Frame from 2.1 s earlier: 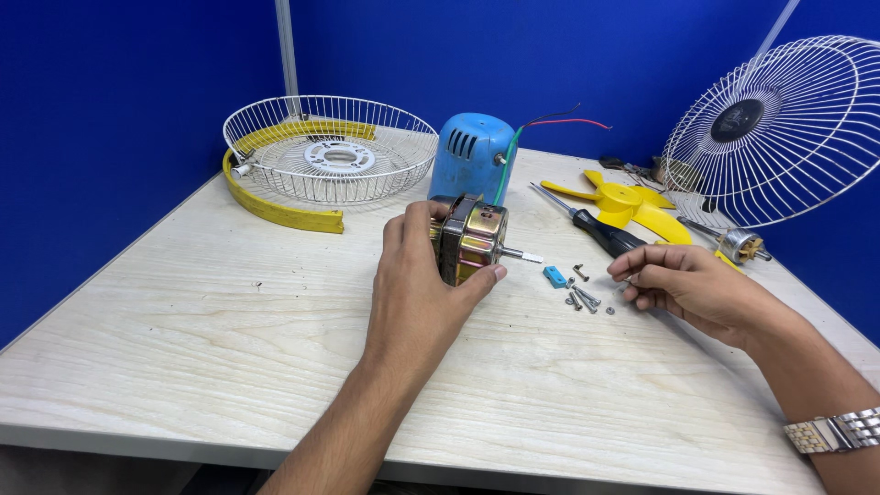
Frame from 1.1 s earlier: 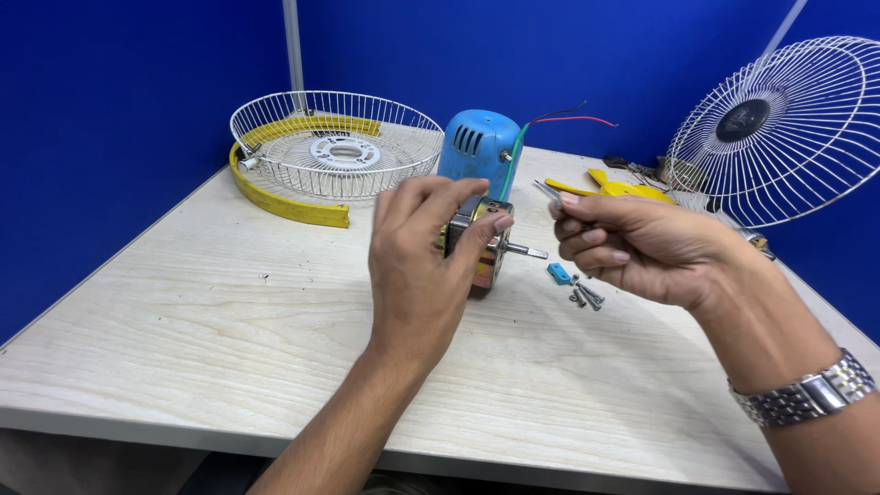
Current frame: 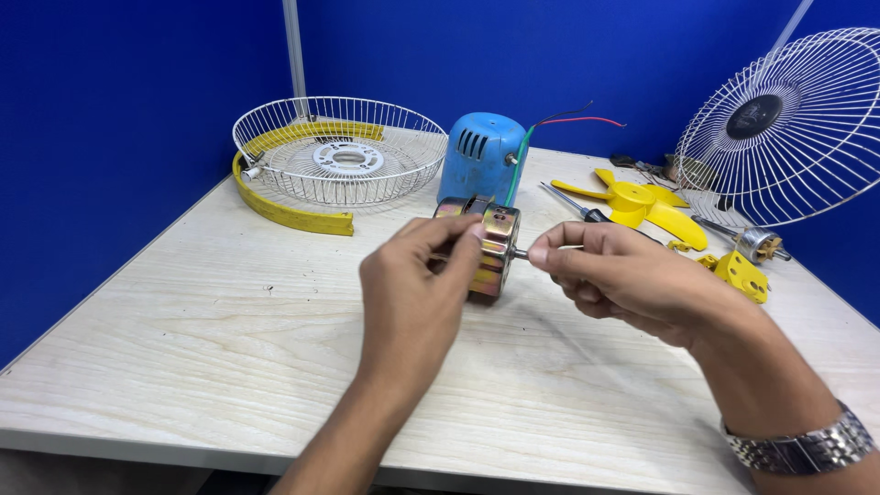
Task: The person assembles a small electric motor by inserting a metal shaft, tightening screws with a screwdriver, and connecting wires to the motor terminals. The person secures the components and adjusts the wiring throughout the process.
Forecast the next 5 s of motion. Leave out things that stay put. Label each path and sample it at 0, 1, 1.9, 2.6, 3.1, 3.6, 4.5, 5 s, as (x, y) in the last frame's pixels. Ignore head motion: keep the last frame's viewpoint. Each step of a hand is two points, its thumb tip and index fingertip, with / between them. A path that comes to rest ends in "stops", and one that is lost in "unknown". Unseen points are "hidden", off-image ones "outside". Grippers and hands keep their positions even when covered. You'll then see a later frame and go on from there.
brass-colored electric motor with wires: (478, 247) (468, 248) (469, 249) (470, 241) (463, 234) (472, 232) (467, 227) (449, 212)
black-handled screwdriver: (594, 216) (594, 216) (594, 216) (594, 216) (594, 216) (594, 216) (602, 228) (641, 200)
long silver bolt: hidden (488, 232) (482, 235) (474, 233) (481, 239) (475, 233) (462, 219) (440, 203)
left hand: (476, 230)/(478, 217) (442, 225)/(442, 232) (450, 229)/(453, 234) (460, 239)/(449, 229) (494, 250)/(439, 227) (507, 245)/(447, 218) (491, 237)/(438, 210) (468, 220)/(415, 195)
right hand: (540, 259)/(539, 272) (504, 234)/(500, 222) (493, 243)/(496, 225) (492, 247)/(491, 229) (504, 238)/(491, 211) (519, 246)/(496, 206) (623, 235)/(633, 212) (666, 221)/(665, 239)

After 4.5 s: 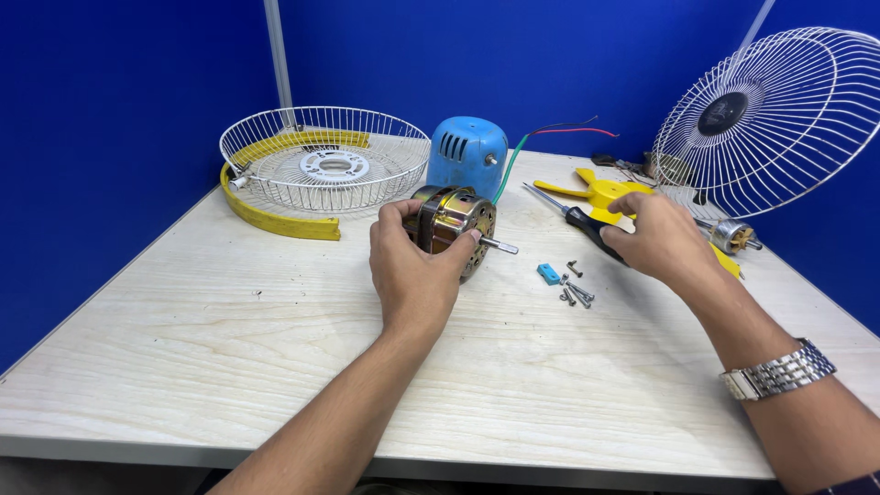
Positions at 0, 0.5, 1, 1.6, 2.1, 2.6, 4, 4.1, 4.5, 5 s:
brass-colored electric motor with wires: (451, 228) (433, 214) (426, 211) stops
black-handled screwdriver: (586, 224) (623, 195) (546, 225) (545, 226) (542, 226) (544, 222) (539, 226) stops
long silver bolt: (445, 220) (424, 205) (420, 197) stops
left hand: (475, 238)/(422, 212) (452, 221)/(398, 198) (449, 215)/(394, 195) stops
right hand: (606, 230)/(615, 207) (648, 215)/(648, 232) (574, 235)/(572, 237) (569, 249)/(585, 223) (566, 251)/(582, 224) (569, 246)/(582, 217) (589, 263)/(613, 209) (593, 249)/(613, 207) (589, 261)/(614, 213) (588, 257)/(618, 207)

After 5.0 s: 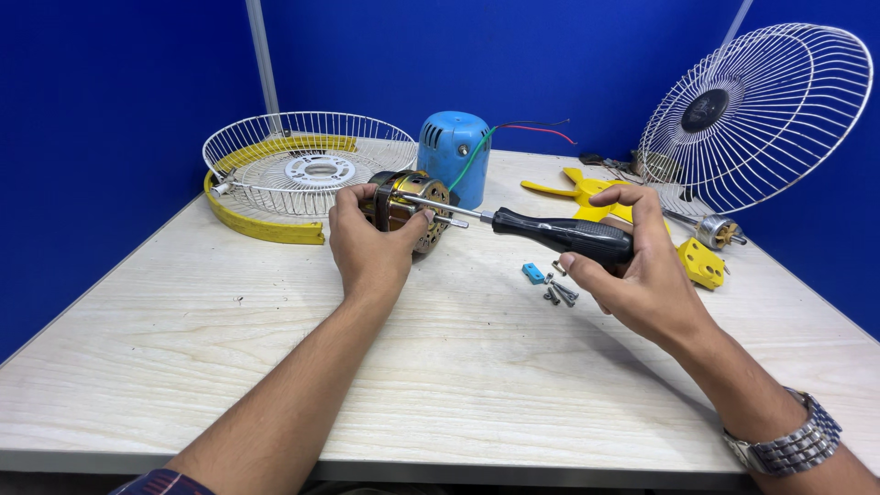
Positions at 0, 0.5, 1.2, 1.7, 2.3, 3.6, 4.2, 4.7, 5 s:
left hand: (427, 215)/(373, 194) (427, 216)/(375, 196) (425, 215)/(373, 196) (427, 214)/(374, 196) (427, 214)/(374, 196) (429, 216)/(376, 194) (427, 217)/(376, 195) (429, 217)/(376, 193) (369, 207)/(377, 195)
right hand: (569, 253)/(598, 203) (557, 251)/(592, 193) (573, 248)/(593, 207) (584, 218)/(593, 206) (586, 226)/(588, 222) (583, 234)/(595, 235) (577, 256)/(589, 222) (570, 248)/(587, 212) (569, 241)/(583, 223)

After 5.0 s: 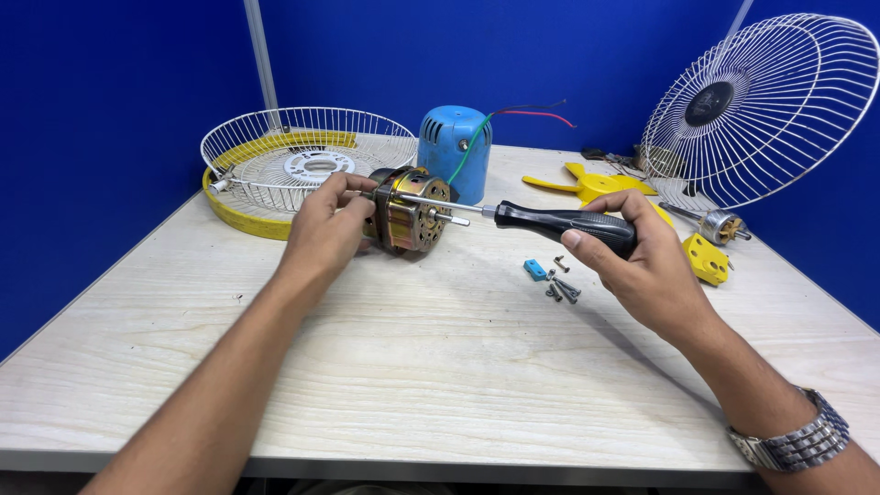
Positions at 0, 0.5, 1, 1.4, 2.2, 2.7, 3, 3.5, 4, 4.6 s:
right hand: (570, 236)/(585, 218) (588, 225)/(579, 227) (590, 225)/(591, 207) (596, 223)/(595, 207) (590, 225)/(599, 204) (598, 220)/(600, 214) (604, 213)/(593, 221) (601, 206)/(597, 228) (595, 213)/(590, 209) (585, 218)/(597, 232)

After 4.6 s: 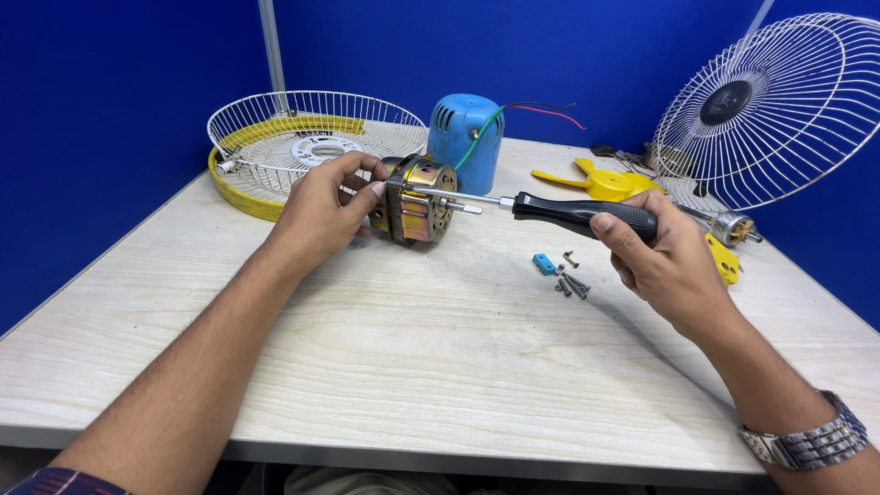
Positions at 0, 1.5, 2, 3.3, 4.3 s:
black-handled screwdriver: (539, 209) (528, 223) (528, 219) (581, 209) (593, 231)
left hand: (376, 188)/(383, 180) (374, 187)/(383, 179) (375, 188)/(382, 179) (374, 191)/(381, 181) (435, 202)/(391, 198)
right hand: (600, 217)/(611, 232) (551, 249)/(563, 239) (550, 238)/(560, 232) (611, 230)/(617, 213) (607, 257)/(616, 233)

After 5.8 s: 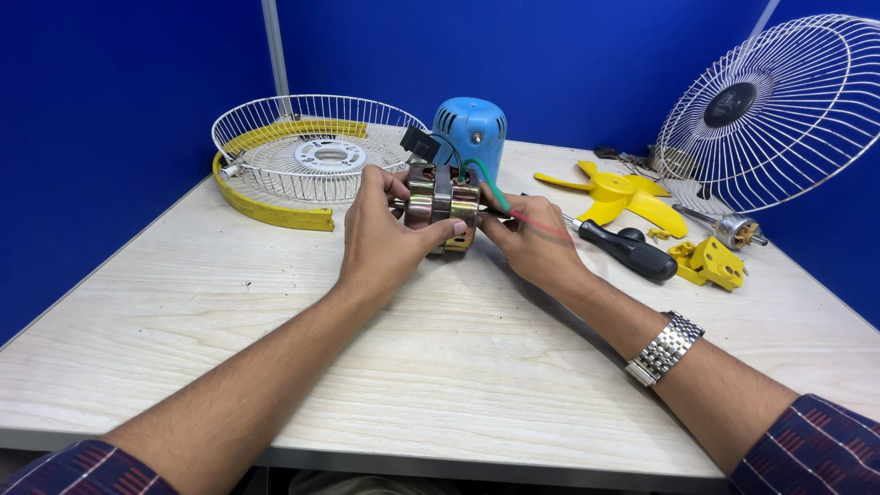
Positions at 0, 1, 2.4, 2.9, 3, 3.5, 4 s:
left hand: (461, 222)/(404, 192) (476, 231)/(414, 169) (483, 228)/(427, 175) (485, 226)/(427, 176) (486, 225)/(427, 176) (482, 229)/(421, 176) (492, 124)/(497, 115)
right hand: (484, 223)/(478, 189) (452, 87)/(458, 135) (498, 128)/(490, 113) (541, 160)/(537, 160) (558, 187)/(556, 184) (578, 288)/(592, 293) (584, 287)/(591, 293)

